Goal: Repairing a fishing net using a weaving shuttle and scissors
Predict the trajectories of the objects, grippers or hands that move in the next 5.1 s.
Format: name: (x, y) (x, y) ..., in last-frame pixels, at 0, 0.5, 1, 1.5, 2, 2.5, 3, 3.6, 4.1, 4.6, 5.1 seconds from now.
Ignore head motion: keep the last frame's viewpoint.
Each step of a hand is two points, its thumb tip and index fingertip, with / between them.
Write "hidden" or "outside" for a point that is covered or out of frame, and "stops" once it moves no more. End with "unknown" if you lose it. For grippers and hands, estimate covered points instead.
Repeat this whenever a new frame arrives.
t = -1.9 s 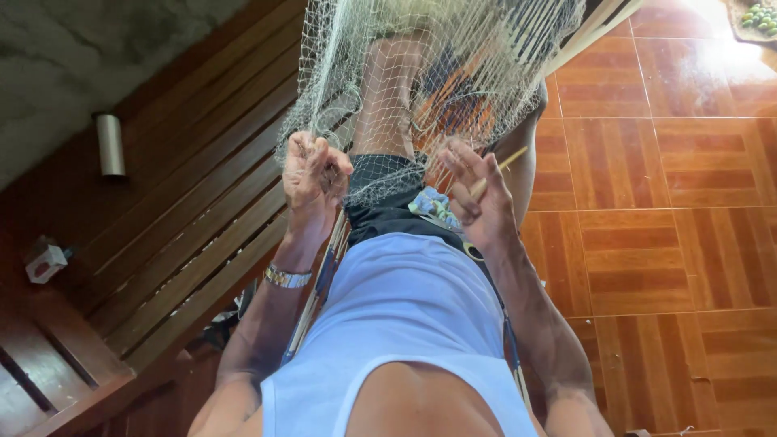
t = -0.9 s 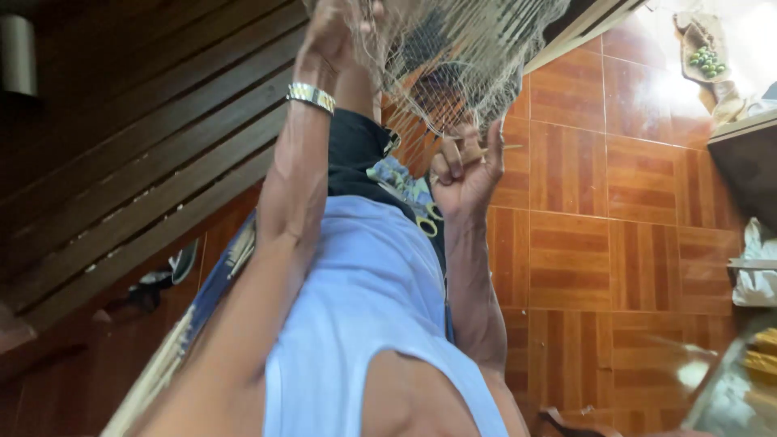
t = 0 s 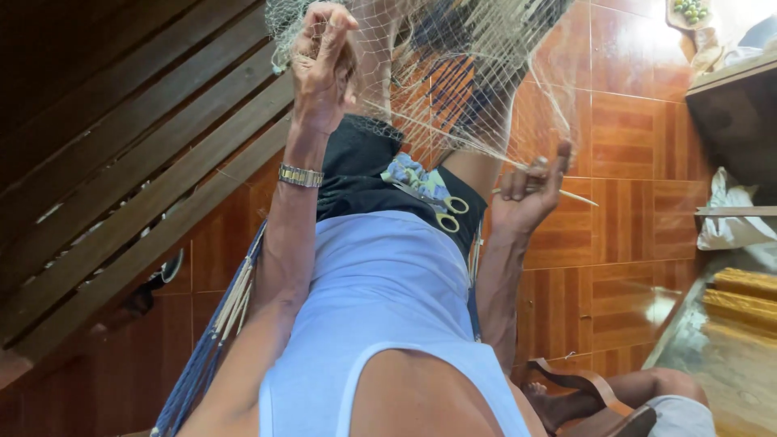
pale fishing net: (413, 61) (450, 63) (497, 74) (418, 66) (418, 67) (445, 63) (454, 66) (431, 56) (442, 58) (438, 56) (437, 54)
thin yellow weaving shuttle: (556, 189) (668, 173) (618, 153) (572, 134) (471, 133) (505, 156) (521, 140) (501, 108) (511, 115) (501, 125) (488, 129)
left hand: (339, 26)/(350, 29) (365, 37)/(376, 45) (402, 71)/(402, 46) (361, 36)/(365, 40) (374, 76)/(383, 49) (384, 64)/(394, 72) (393, 56)/(402, 63) (374, 38)/(380, 44) (383, 35)/(384, 48) (380, 48)/(377, 70) (377, 44)/(379, 60)
right hand: (554, 161)/(565, 143) (663, 130)/(729, 128) outside (556, 122)/(558, 111) (462, 137)/(417, 157) (462, 124)/(454, 119) (463, 122)/(459, 131) (451, 109)/(447, 116) (451, 112)/(447, 121) (446, 115)/(439, 123) (439, 117)/(433, 120)

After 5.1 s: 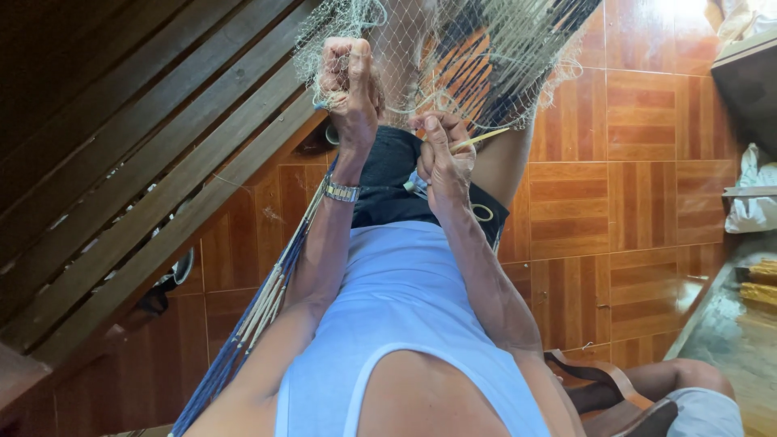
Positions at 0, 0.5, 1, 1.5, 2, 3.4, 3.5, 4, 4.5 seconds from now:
pale fishing net: (425, 55) (407, 56) (402, 51) (400, 48) (402, 52) (398, 43) (394, 45) (384, 20) (368, 24)
thin yellow weaving shuttle: (470, 142) (447, 155) (369, 197) (369, 205) (358, 201) stops
scissors with yellow-green handles: (469, 209) (469, 209) (469, 209) (469, 209) (453, 214) (476, 227) (467, 213) (407, 144) (394, 119)
left hand: (361, 49)/(364, 65) (348, 60)/(363, 64) (341, 40)/(347, 61) (319, 36)/(330, 54) (319, 36)/(331, 50) (339, 48)/(344, 40) (327, 39)/(338, 44) (325, 34)/(333, 49) (330, 42)/(341, 50)
right hand: (432, 119)/(427, 122) (416, 157)/(420, 158) (370, 199)/(369, 191) (379, 197)/(379, 189) (449, 219)/(451, 202) (488, 260)/(490, 232) (472, 247)/(479, 209) (411, 164)/(426, 134) (401, 144)/(417, 114)

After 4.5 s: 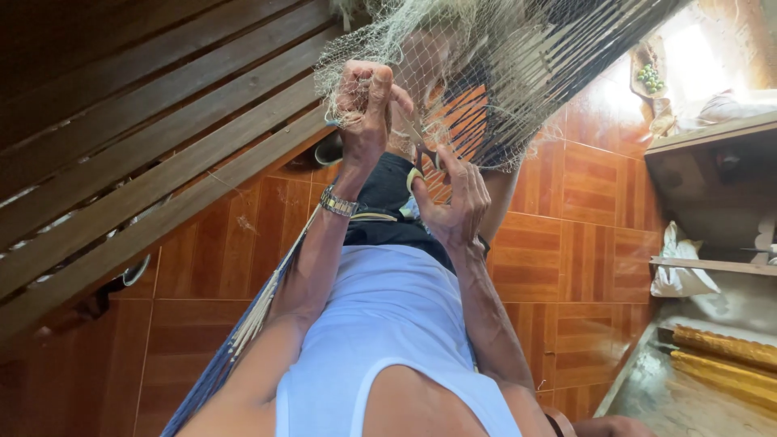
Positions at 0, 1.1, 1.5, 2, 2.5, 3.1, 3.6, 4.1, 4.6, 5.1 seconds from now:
pale fishing net: (419, 63) (420, 66) (434, 68) (438, 72) (434, 76) (437, 76) (438, 78) (434, 77) (436, 74) (440, 74)
scissors with yellow-green handles: (419, 148) (420, 183) (430, 194) (428, 192) (426, 188) (430, 191) (432, 186) (429, 194) (433, 182) (433, 166)
left hand: (384, 71)/(388, 80) (386, 76)/(391, 92) (398, 82)/(394, 93) (405, 95)/(401, 112) (401, 91)/(399, 101) (402, 90)/(400, 99) (405, 93)/(404, 101) (403, 94)/(403, 100) (406, 92)/(409, 100) (409, 89)/(407, 97)
right hand: (418, 172)/(440, 148) (407, 209)/(419, 185) (439, 219)/(412, 200) (438, 214)/(410, 200) (438, 209)/(409, 196) (440, 213)/(412, 200) (440, 205)/(413, 193) (435, 216)/(412, 199) (422, 201)/(438, 179) (425, 187)/(445, 165)

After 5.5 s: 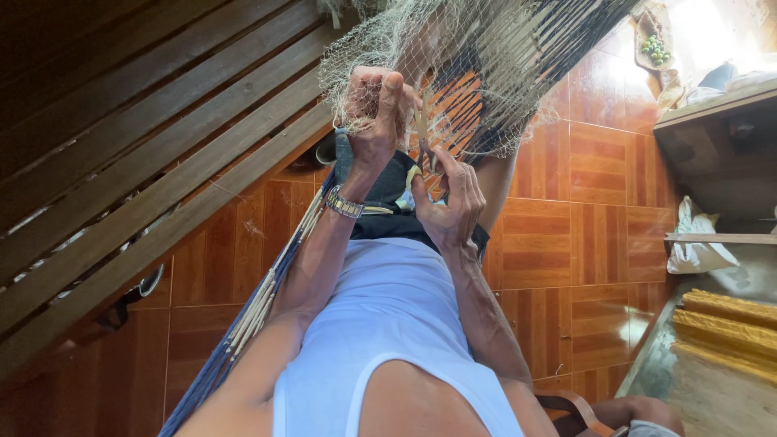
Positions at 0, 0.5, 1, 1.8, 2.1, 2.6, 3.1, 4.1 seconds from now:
thin yellow weaving shuttle: (373, 209) (373, 209) (373, 209) (373, 209) (364, 210) (370, 214) (440, 215) (476, 142)
scissors with yellow-green handles: (422, 148) (424, 143) (430, 174) (450, 218) (472, 235) stops
left hand: (395, 78)/(393, 87) (396, 80)/(396, 89) (378, 72)/(383, 78) (360, 66)/(364, 71) (367, 68)/(373, 78) (358, 62)/(363, 72) (354, 63)/(360, 72) (375, 64)/(382, 85)
right hand: (420, 171)/(437, 150) (421, 167)/(437, 147) (432, 189)/(443, 171) (447, 223)/(447, 207) (368, 221)/(356, 210) (375, 217)/(364, 210) (440, 215)/(433, 215) (476, 126)/(448, 106)

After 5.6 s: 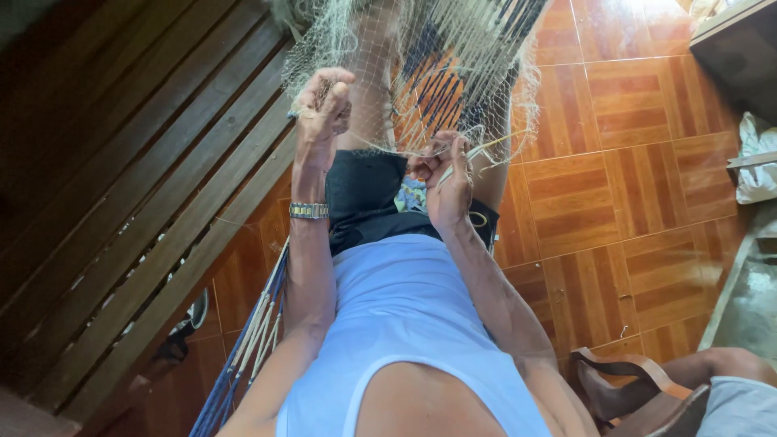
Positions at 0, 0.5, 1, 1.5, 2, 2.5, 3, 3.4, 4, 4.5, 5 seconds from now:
pale fishing net: (407, 73) (398, 53) (389, 68) (384, 73) (384, 67) (392, 58) (394, 54) (393, 54) (387, 52) (388, 52) (382, 52)
thin yellow weaving shuttle: (480, 148) (471, 152) (467, 153) (459, 154) (458, 151) (461, 152) (462, 152) (462, 153) (463, 152) (463, 152) (451, 169)
left hand: (343, 89)/(347, 84) (342, 82)/(346, 81) (343, 92)/(337, 94) (347, 95)/(339, 104) (347, 94)/(340, 106) (356, 89)/(353, 100) (355, 90)/(354, 100) (354, 88)/(351, 102) stops
right hand: (461, 141)/(439, 140) (454, 146)/(437, 146) (447, 147)/(434, 151) (439, 149)/(423, 153) (433, 150)/(420, 153) (437, 150)/(422, 150) (437, 150)/(421, 152) (438, 152)/(422, 152) (442, 150)/(426, 150) (441, 150)/(424, 151) (430, 170)/(413, 176)

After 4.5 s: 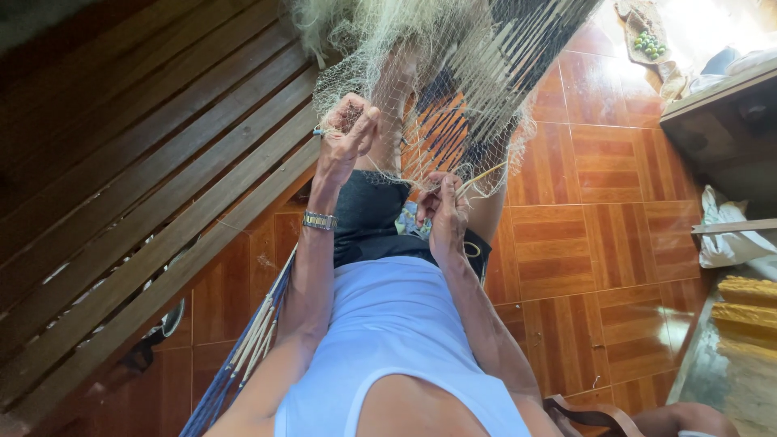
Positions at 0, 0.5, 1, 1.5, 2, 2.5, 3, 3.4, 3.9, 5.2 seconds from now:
pale fishing net: (413, 85) (409, 83) (409, 86) (408, 85) (393, 76) (387, 65) (383, 63) (380, 63) (383, 66) (407, 58)
thin yellow weaving shuttle: (469, 182) (456, 196) (457, 224) (469, 208) (463, 162) (453, 129) (443, 126) (433, 118) (428, 121) (428, 139)
left hand: (375, 108)/(375, 120) (375, 109)/(373, 118) (373, 108)/(373, 117) (371, 108)/(371, 116) (368, 108)/(365, 118) (366, 111)/(364, 120) (365, 108)/(363, 119) (366, 109)/(364, 119) (371, 110)/(368, 119) (360, 98)/(344, 121)
right hand: (449, 178)/(432, 177) (437, 195)/(419, 199) (463, 219)/(430, 232) (476, 214)/(463, 208) (480, 177)/(479, 163) (478, 144)/(469, 128) (467, 138)/(453, 123) (456, 126)/(441, 115) (448, 125)/(435, 117) (442, 140)/(436, 136)

